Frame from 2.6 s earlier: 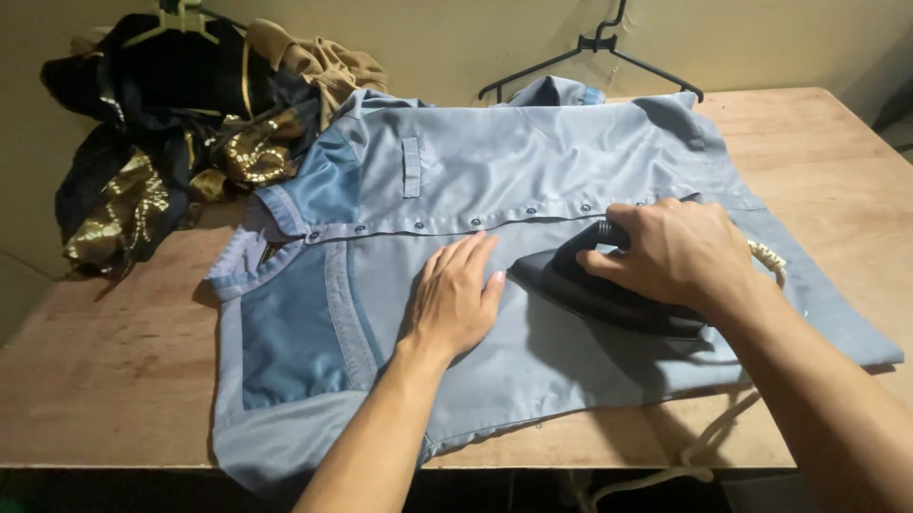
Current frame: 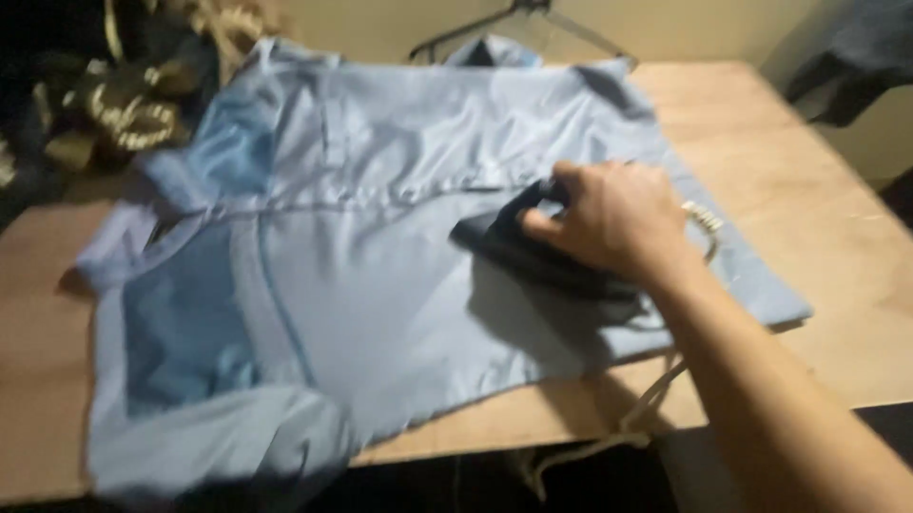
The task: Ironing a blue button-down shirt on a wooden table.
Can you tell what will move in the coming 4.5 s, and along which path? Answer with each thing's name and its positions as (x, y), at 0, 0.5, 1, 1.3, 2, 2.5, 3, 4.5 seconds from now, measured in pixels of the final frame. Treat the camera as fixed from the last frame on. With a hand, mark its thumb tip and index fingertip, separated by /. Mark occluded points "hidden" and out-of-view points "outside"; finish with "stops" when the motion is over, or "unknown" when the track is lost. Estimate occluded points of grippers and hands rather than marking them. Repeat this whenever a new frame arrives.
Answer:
black clothes iron: (553, 256) (564, 255) (563, 255) (639, 248) (679, 250) (714, 251) (747, 251) (730, 240)
right hand: (526, 217)/(576, 200) (538, 214)/(594, 202) (543, 221)/(594, 205) (595, 176)/(648, 188) (640, 177)/(698, 187) (678, 179)/(737, 193) (705, 172)/(768, 195) (689, 173)/(747, 185)

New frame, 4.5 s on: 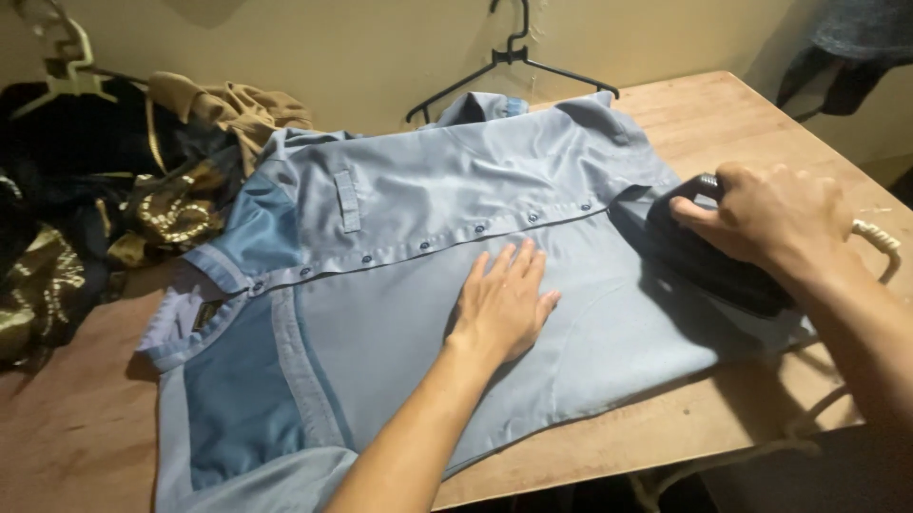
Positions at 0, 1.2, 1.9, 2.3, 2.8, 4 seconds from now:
black clothes iron: (720, 256) (484, 309) (451, 296) (439, 295) (431, 300) (418, 314)
left hand: (554, 296)/(539, 253) (400, 292)/(390, 276) (374, 300)/(361, 275) (370, 294)/(358, 275) (360, 286)/(354, 274) (349, 292)/(355, 282)
right hand: (666, 201)/(726, 203) (437, 311)/(469, 275) (414, 287)/(454, 254) (400, 288)/(437, 251) (389, 294)/(426, 256) (378, 316)/(406, 270)

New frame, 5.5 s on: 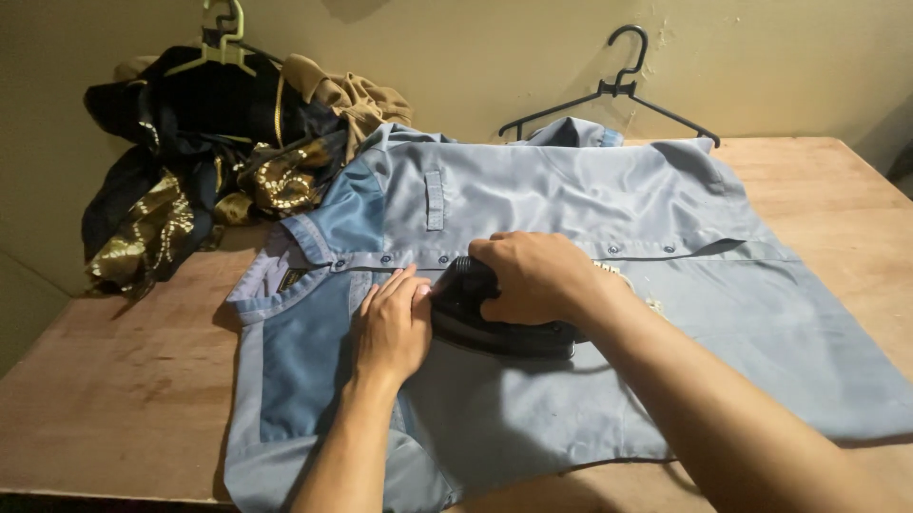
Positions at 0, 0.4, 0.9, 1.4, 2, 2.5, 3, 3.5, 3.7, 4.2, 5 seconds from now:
left hand: (425, 289)/(430, 285) (424, 290)/(430, 284) (425, 289)/(430, 284) (425, 289)/(429, 284) (424, 288)/(429, 281) (411, 278)/(418, 277) (409, 276)/(409, 283) stops
right hand: (483, 310)/(483, 268) (479, 304)/(488, 268) (482, 302)/(488, 271) (499, 311)/(477, 255) (457, 299)/(486, 268) (436, 295)/(477, 272) (430, 303)/(473, 276) (430, 305)/(470, 275) (434, 309)/(472, 277) (430, 311)/(470, 277) (433, 317)/(471, 282)

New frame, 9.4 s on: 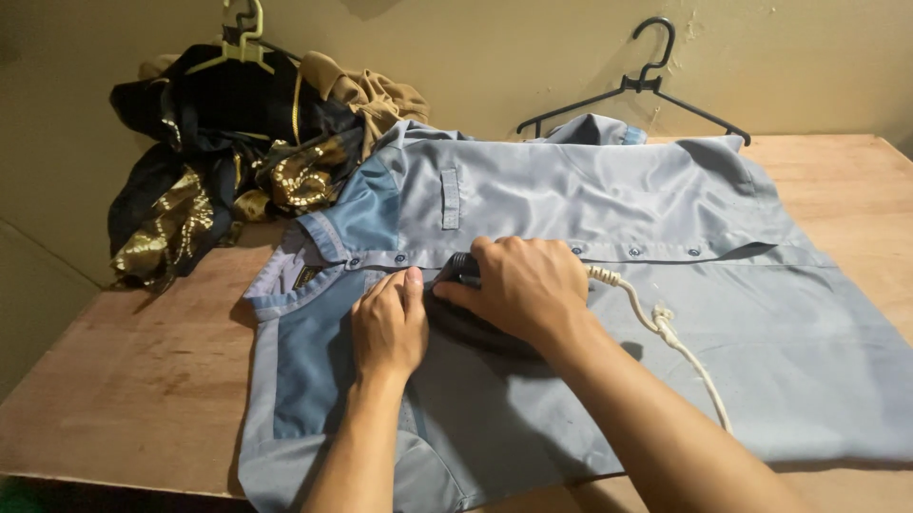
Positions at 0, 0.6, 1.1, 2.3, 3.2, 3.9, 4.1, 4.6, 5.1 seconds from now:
black clothes iron: (495, 315) (493, 314) (493, 318) (472, 320) (455, 308) (391, 346) (385, 324) (362, 326) (341, 335)
left hand: (413, 271)/(419, 277) (411, 269)/(417, 279) (412, 268)/(417, 286) (374, 271)/(383, 267) (331, 351)/(307, 317) (272, 363)/(262, 334) (259, 363)/(253, 339) (251, 360)/(251, 348) (242, 363)/(247, 343)
right hand: (448, 302)/(491, 272) (444, 303)/(486, 271) (442, 314)/(480, 278) (432, 323)/(471, 283) (408, 312)/(446, 275) (346, 352)/(403, 304) (337, 326)/(387, 288) (313, 326)/(366, 288) (296, 327)/(349, 288)

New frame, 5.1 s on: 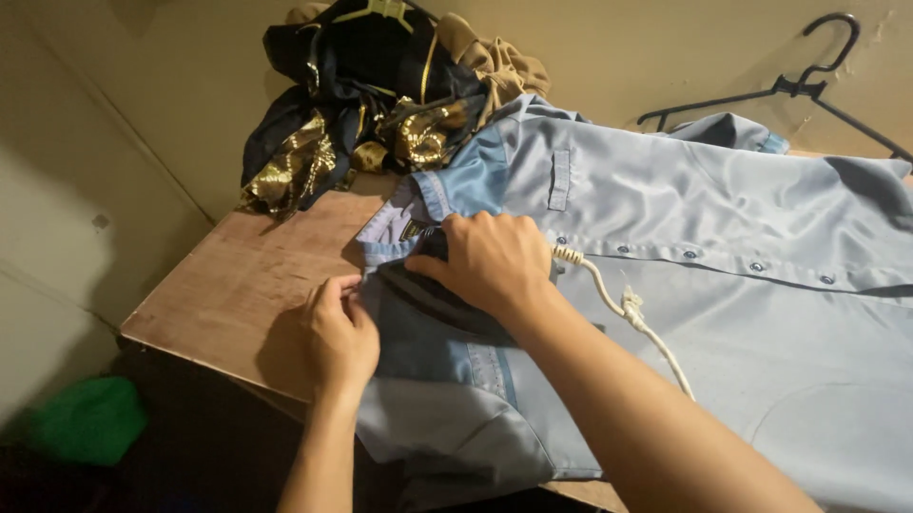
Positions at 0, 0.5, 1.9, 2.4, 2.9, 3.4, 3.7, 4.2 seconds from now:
black clothes iron: (449, 288) (465, 296) (731, 359) (759, 366) (851, 388) outside outside outside
left hand: (352, 297)/(359, 280) (384, 308)/(385, 274) (589, 301)/(586, 268) (597, 304)/(590, 271) (597, 303)/(590, 271) (611, 304)/(611, 284) (699, 328)/(686, 293) (686, 324)/(693, 288)
right hand: (414, 271)/(462, 246) (419, 282)/(476, 262) (684, 315)/(739, 323) (708, 311)/(787, 343) (796, 307)/(875, 337) (847, 330)/outside (854, 315)/outside (867, 342)/outside

